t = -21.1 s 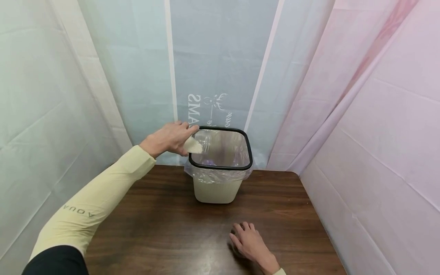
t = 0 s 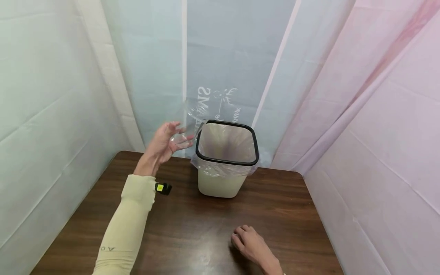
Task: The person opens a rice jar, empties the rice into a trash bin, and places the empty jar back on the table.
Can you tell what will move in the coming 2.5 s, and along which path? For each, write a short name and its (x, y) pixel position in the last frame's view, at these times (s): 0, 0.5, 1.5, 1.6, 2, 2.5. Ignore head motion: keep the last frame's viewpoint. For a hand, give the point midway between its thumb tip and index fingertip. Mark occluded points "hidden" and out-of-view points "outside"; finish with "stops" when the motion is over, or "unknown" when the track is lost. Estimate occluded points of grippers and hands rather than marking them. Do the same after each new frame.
clear plastic jar: (186, 128) (175, 143) (190, 194) (189, 199) (184, 211) (189, 223)
left hand: (179, 121) (169, 144) (191, 198) (191, 205) (185, 217) (189, 231)

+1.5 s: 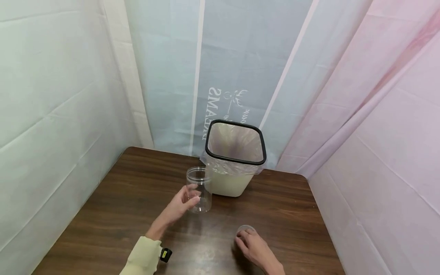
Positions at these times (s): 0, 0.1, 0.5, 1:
clear plastic jar: (199, 190) (198, 195) (192, 207) (196, 218)
left hand: (200, 194) (200, 200) (194, 212) (196, 226)

